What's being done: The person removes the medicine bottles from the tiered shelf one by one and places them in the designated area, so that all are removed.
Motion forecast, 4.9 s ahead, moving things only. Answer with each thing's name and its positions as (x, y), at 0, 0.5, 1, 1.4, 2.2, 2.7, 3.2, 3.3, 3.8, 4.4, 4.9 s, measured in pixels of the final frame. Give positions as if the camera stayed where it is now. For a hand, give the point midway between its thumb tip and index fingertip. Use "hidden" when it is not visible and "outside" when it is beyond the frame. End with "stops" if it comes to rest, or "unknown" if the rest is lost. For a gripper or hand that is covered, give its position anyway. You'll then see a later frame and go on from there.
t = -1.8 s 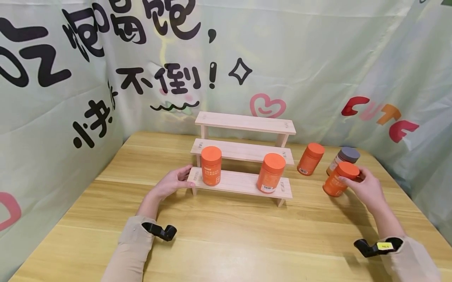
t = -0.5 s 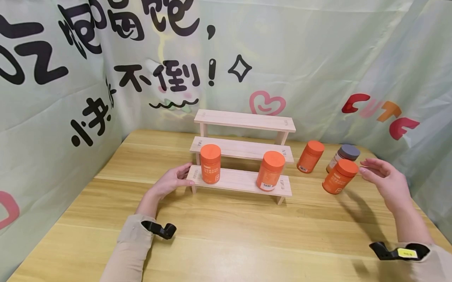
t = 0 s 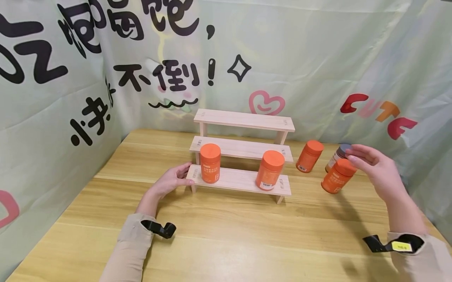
orange medicine bottle: (270, 170) (270, 170) (270, 170) (270, 170) (270, 170) (271, 171) (282, 169) (286, 168) (302, 167) (323, 171) (329, 181)
right hand: (355, 153) (321, 147) (296, 153) (284, 156) (276, 164) (277, 163) (289, 160) (293, 160) (310, 159) (333, 164) (339, 173)

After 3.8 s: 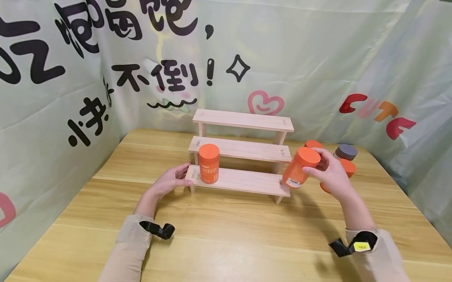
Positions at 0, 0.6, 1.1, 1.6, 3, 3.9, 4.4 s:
orange medicine bottle: (301, 168) (322, 172) (328, 181) (325, 189) stops
right hand: (309, 160) (332, 164) (337, 173) (336, 181) (341, 181) (327, 155) (282, 151)

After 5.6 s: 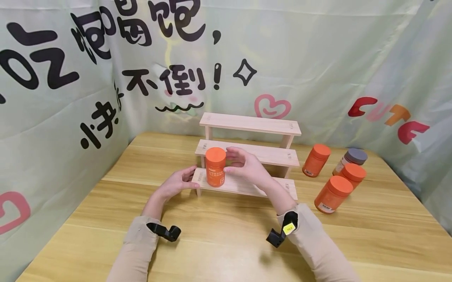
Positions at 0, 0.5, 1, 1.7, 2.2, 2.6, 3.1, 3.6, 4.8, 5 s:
orange medicine bottle: (215, 167) (215, 167) (215, 167) (222, 168) (234, 164) (253, 155) (288, 145) (318, 146) (377, 160) (393, 168)
right hand: (228, 159) (220, 160) (218, 161) (225, 160) (238, 155) (259, 147) (296, 134) (330, 133) (391, 149) (407, 159)

